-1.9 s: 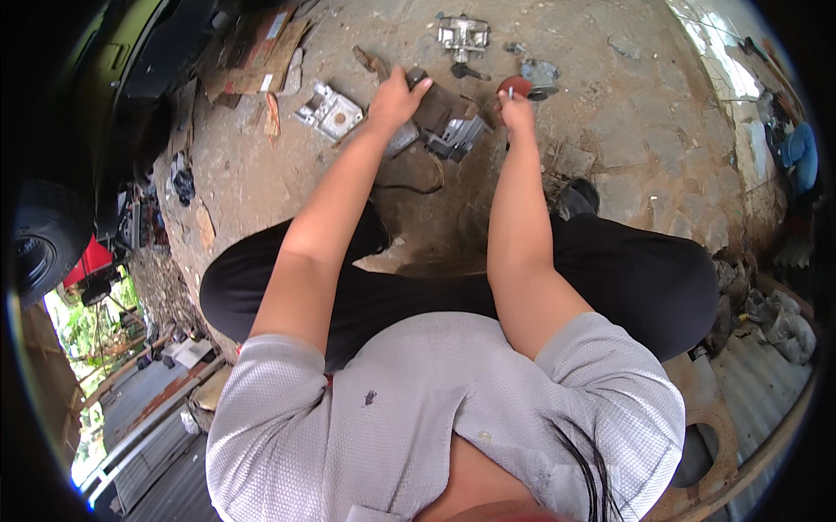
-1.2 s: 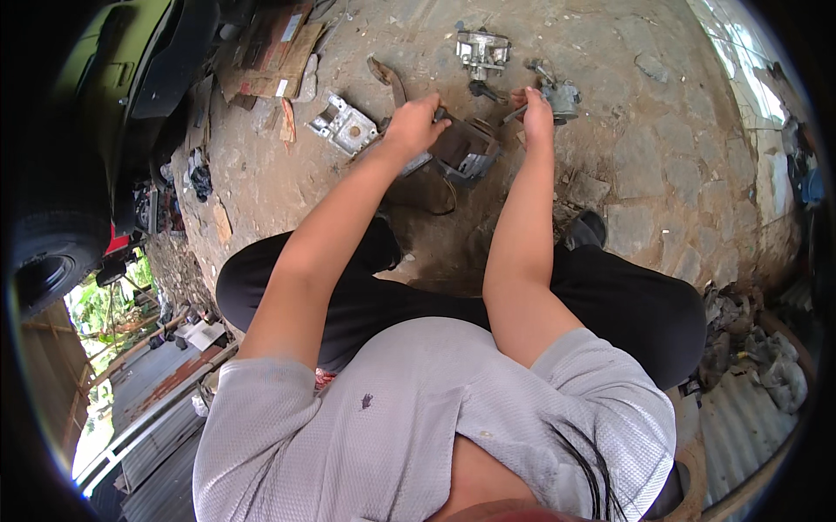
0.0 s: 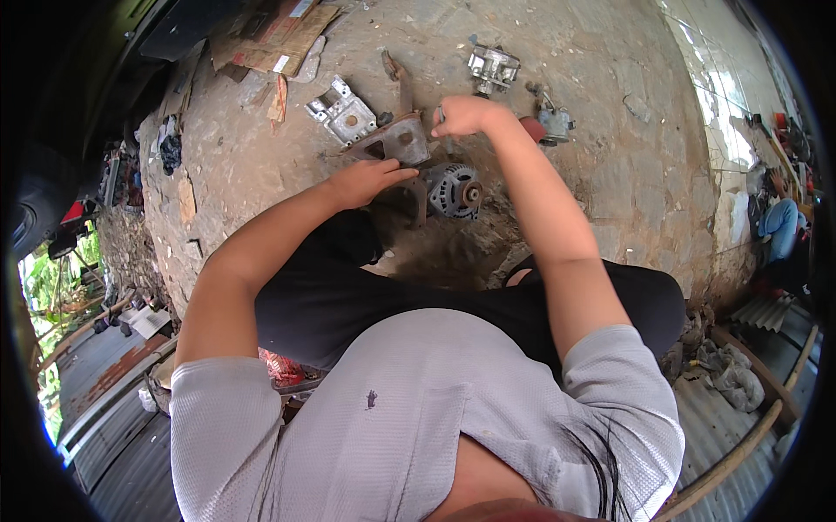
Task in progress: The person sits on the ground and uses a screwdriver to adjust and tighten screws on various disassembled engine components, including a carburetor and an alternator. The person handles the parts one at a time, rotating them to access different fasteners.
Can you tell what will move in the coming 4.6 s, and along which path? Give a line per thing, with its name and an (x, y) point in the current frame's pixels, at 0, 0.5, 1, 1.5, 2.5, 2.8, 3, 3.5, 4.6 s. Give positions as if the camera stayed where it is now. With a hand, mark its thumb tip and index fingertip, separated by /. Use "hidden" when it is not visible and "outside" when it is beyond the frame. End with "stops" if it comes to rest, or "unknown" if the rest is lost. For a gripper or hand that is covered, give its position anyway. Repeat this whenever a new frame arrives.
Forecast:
gray alternator with rusty mounting bracket: (451, 191) (439, 211) (434, 209) (435, 213) (436, 191) (440, 189) (439, 185) (444, 180) (455, 172)
thin metal screwdriver: (440, 116) (475, 182) (489, 183) (441, 191) (462, 155) (472, 150) (477, 144) (506, 151) (503, 151)
left hand: (383, 190)/(409, 177) (404, 215)/(418, 215) (388, 182)/(405, 178) (395, 213)/(384, 195) (434, 145)/(423, 118) (439, 150)/(450, 110) (439, 146)/(454, 104) (453, 132)/(448, 93) (462, 161)/(462, 140)
right hand: (438, 137)/(444, 134) (468, 197)/(469, 196) (472, 183)/(469, 182) (429, 198)/(429, 179) (450, 158)/(458, 151) (458, 152)/(465, 146) (464, 143)/(472, 142) (507, 146)/(493, 146) (491, 147)/(496, 157)

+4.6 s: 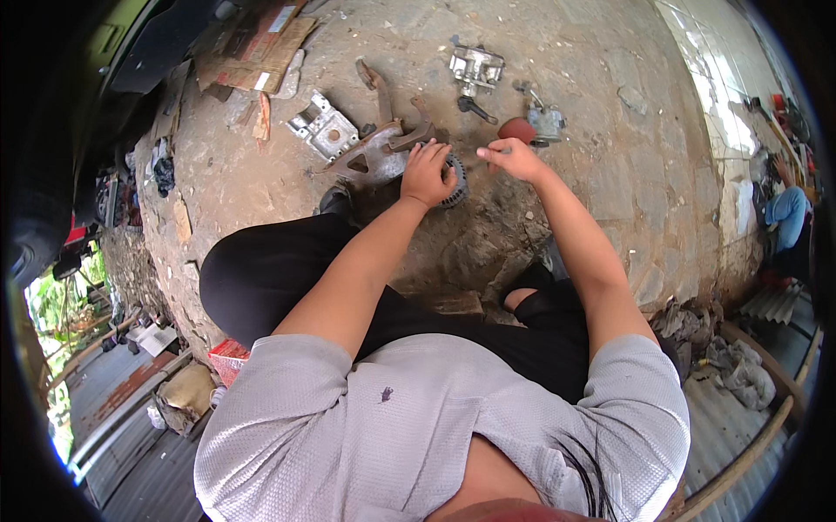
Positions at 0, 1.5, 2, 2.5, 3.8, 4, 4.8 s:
thin metal screwdriver: (492, 155) (494, 158) (497, 148) (497, 141) (473, 145) (468, 147) (465, 149)
left hand: (450, 168)/(449, 146) (445, 166)/(448, 145) (443, 165)/(448, 143) (442, 166)/(447, 143) (429, 185)/(452, 161) (425, 183)/(443, 158) (441, 184)/(429, 159)
right hand: (479, 152)/(486, 162) (483, 141)/(487, 155) (479, 141)/(486, 156) (475, 138)/(480, 152) (461, 154)/(463, 148) (456, 155)/(459, 151) (454, 157)/(457, 153)

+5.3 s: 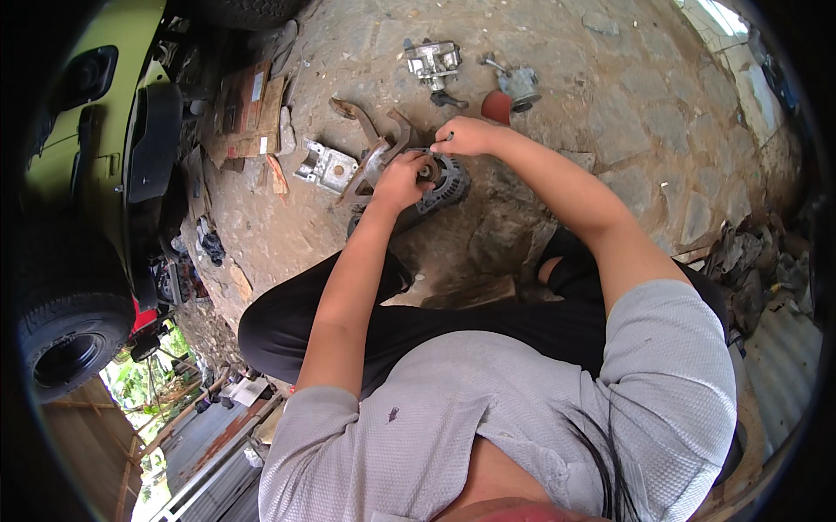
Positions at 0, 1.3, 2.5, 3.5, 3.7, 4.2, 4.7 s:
left hand: (434, 188)/(429, 158) (429, 193)/(419, 157) (428, 188)/(428, 160) (434, 172)/(405, 176) (432, 180)/(403, 173) (433, 188)/(431, 161) (424, 186)/(416, 153)

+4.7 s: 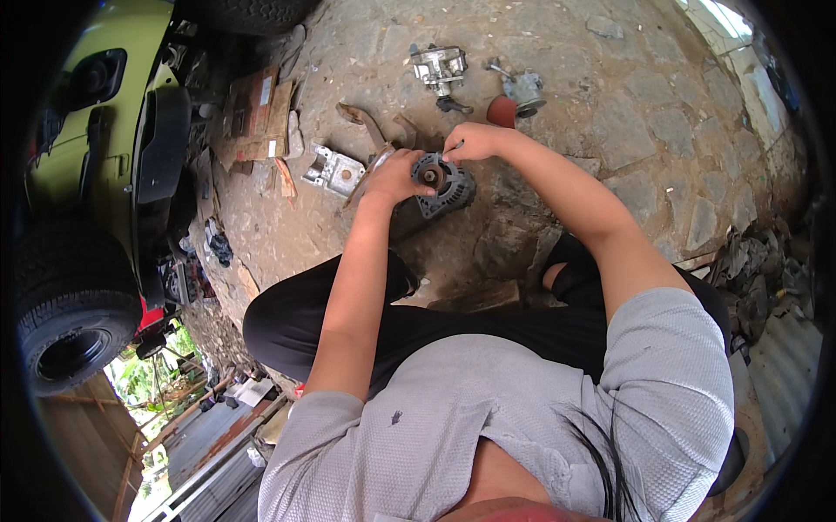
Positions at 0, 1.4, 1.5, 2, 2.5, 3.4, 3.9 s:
thin metal screwdriver: (455, 147) (454, 150) (450, 147) (440, 137) stops
left hand: (429, 191)/(421, 158) (434, 178)/(408, 178) (431, 178)/(407, 198) (423, 192)/(416, 179) (429, 191)/(421, 188) (433, 187)/(426, 195) (433, 186)/(428, 193)
right hand: (446, 160)/(449, 160) (447, 162)/(452, 163) (444, 158)/(452, 157) (425, 142)/(430, 148) (434, 138)/(441, 148) stops

